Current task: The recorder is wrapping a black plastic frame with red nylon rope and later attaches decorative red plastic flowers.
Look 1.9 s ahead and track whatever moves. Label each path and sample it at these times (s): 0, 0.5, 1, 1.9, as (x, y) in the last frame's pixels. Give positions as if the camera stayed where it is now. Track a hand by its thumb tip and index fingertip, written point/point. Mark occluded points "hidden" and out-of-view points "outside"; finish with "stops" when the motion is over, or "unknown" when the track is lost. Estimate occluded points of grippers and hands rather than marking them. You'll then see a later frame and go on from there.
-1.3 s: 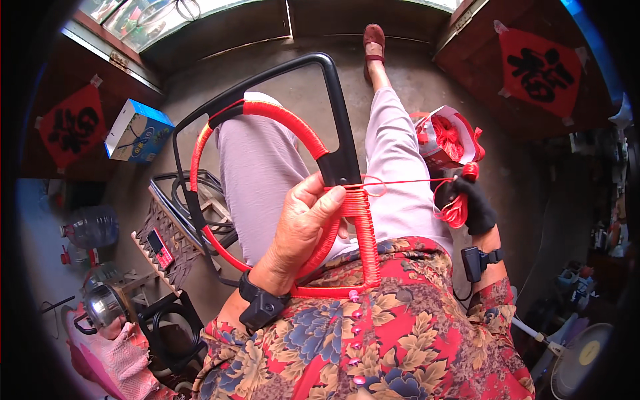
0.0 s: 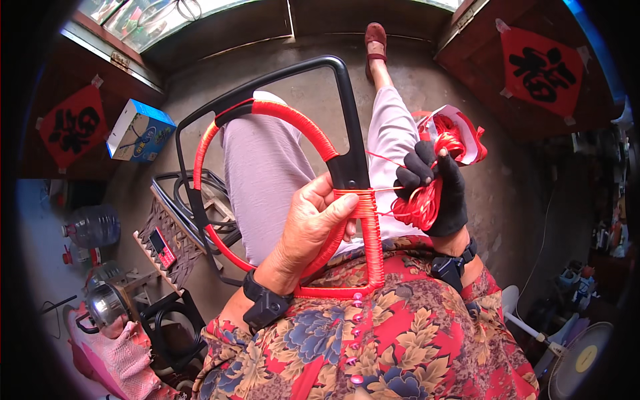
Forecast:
bundle of red nylon rope: (425, 198) (437, 166) (331, 154) (415, 193)
left hand: (353, 197)/(358, 179) (339, 194)/(342, 196) (321, 184)/(323, 169) (334, 186)/(342, 178)
right hand: (447, 151)/(437, 167) (449, 136)/(436, 132) (392, 166)/(395, 156) (411, 157)/(385, 153)

